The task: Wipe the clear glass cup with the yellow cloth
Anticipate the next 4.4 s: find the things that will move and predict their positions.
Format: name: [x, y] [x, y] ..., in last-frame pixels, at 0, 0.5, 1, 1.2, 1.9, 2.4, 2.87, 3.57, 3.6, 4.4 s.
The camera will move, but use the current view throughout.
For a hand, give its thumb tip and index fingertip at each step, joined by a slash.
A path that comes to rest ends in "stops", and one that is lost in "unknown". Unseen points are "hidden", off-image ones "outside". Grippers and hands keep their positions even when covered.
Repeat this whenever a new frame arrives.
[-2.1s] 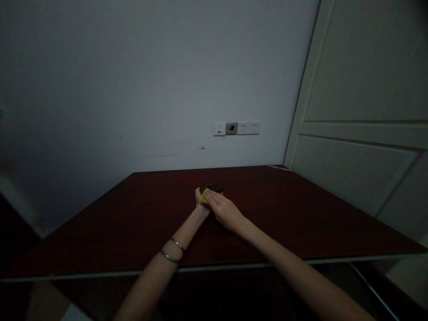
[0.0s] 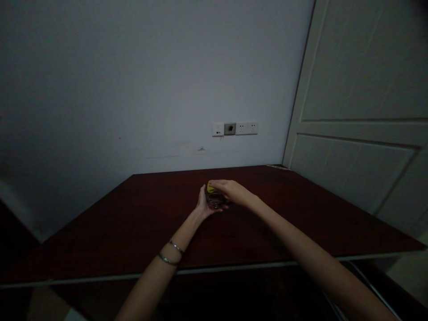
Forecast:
clear glass cup: [215, 198] [209, 195] [207, 193] [209, 193] [208, 189] [204, 185] [213, 186] [212, 187] [212, 187] [207, 186]
yellow cloth: [211, 187] [215, 191] [206, 199] [221, 189] [220, 187] [217, 194] [226, 187] [221, 191] [221, 191] [213, 181]
left hand: [207, 185]/[223, 193] [199, 187]/[211, 189] [198, 188]/[208, 186] [198, 186]/[211, 186] [205, 182]/[208, 183] [209, 182]/[204, 181] [219, 193]/[211, 183] [218, 196]/[212, 181] [218, 196]/[212, 182] [216, 192]/[212, 181]
right hand: [220, 194]/[208, 187] [225, 203]/[213, 191] [211, 200]/[200, 188] [224, 181]/[217, 173] [225, 180]/[223, 179] [221, 188]/[218, 188] [229, 181]/[227, 180] [221, 183]/[220, 177] [220, 184]/[219, 178] [212, 186]/[211, 180]

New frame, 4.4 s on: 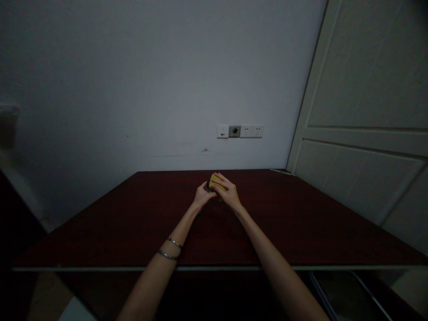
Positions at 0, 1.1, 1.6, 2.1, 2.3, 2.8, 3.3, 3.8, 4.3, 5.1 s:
clear glass cup: [210, 186] [217, 190] [217, 192] [218, 190] stops
yellow cloth: [216, 182] [225, 190] [226, 194] [226, 189] stops
left hand: [218, 193]/[215, 182] [222, 202]/[219, 182] [222, 205]/[220, 184] [223, 202]/[218, 182] [222, 202]/[219, 181] [221, 196]/[219, 183] [220, 196]/[219, 184] [218, 189]/[219, 187] stops
right hand: [215, 187]/[214, 181] [224, 181]/[222, 177] [223, 181]/[222, 179] [223, 181]/[222, 177] [226, 179]/[223, 176] [226, 179]/[223, 175] [224, 181]/[222, 176] [223, 181]/[220, 177] [224, 180]/[222, 176] [221, 184]/[219, 179]

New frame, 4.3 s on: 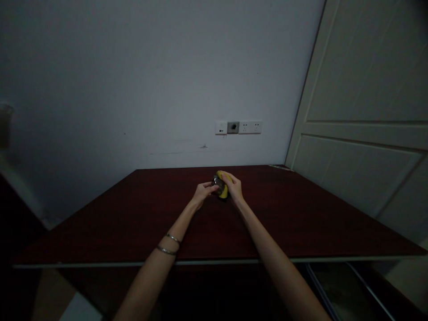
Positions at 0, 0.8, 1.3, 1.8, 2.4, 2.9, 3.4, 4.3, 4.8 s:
left hand: [218, 186]/[218, 184] [217, 187]/[217, 183] [216, 185]/[217, 183] [215, 186]/[218, 184] [209, 180]/[215, 186] [217, 194]/[215, 179] [219, 192]/[214, 179] [223, 196]/[217, 178] [222, 197]/[217, 179]
right hand: [223, 176]/[220, 172] [219, 180]/[217, 176] [220, 178]/[218, 174] [225, 174]/[222, 172] [213, 190]/[220, 169] [212, 186]/[219, 171] [221, 178]/[218, 173] [222, 177]/[220, 173] [217, 182]/[216, 177]

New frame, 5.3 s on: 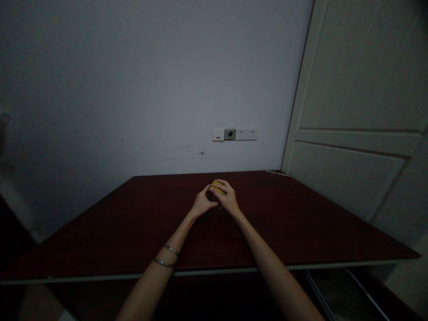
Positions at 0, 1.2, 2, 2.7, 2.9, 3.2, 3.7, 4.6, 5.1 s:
left hand: [219, 204]/[214, 186] [217, 197]/[214, 189] [220, 198]/[216, 191] [218, 193]/[215, 188] [220, 197]/[217, 189] [217, 192]/[216, 190] [212, 189]/[214, 194] [218, 197]/[215, 187] [220, 202]/[214, 187]
right hand: [214, 190]/[212, 185] [212, 192]/[210, 187] [217, 186]/[216, 183] [216, 188]/[215, 184] [220, 184]/[218, 180] [219, 185]/[217, 177] [211, 199]/[216, 177] [214, 191]/[217, 179] [215, 188]/[213, 184]

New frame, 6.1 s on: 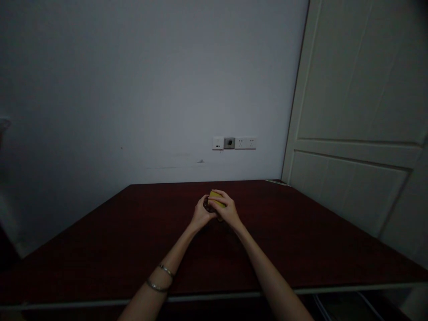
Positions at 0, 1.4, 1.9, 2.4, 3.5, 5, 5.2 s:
clear glass cup: [209, 204] [214, 202] [213, 202] [211, 203] [212, 202] [215, 197] [214, 198]
yellow cloth: [215, 197] [222, 206] [220, 208] [219, 202] [221, 206] [223, 198] [223, 198]
left hand: [220, 214]/[212, 197] [221, 210]/[213, 197] [220, 208]/[213, 198] [220, 211]/[213, 200] [220, 208]/[213, 198] [215, 207]/[214, 199] [217, 211]/[211, 193]
right hand: [213, 201]/[210, 198] [221, 192]/[219, 189] [219, 194]/[217, 190] [216, 197]/[214, 193] [220, 194]/[218, 190] [215, 202]/[222, 185] [215, 200]/[220, 187]

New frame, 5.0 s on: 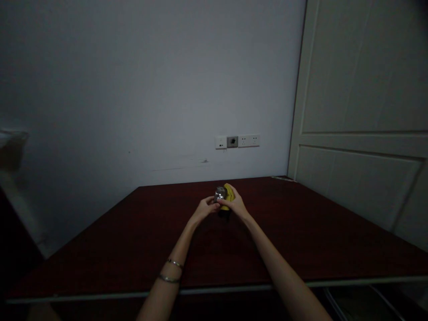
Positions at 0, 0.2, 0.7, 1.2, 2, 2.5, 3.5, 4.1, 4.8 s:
clear glass cup: [220, 195] [219, 197] [215, 199] [216, 204] [220, 206] [221, 206] [218, 201] stops
yellow cloth: [228, 196] [228, 196] [224, 198] [224, 201] [227, 201] [228, 200] [227, 204] stops
left hand: [220, 205]/[219, 197] [222, 208]/[216, 192] [223, 211]/[218, 195] [226, 213]/[216, 194] [228, 215]/[220, 195] [229, 216]/[220, 196] [228, 210]/[216, 193] stops
right hand: [220, 200]/[226, 184] [220, 198]/[225, 185] [219, 199]/[220, 187] [221, 197]/[218, 192] [221, 196]/[217, 193] [222, 195]/[219, 192] [224, 193]/[222, 189] stops

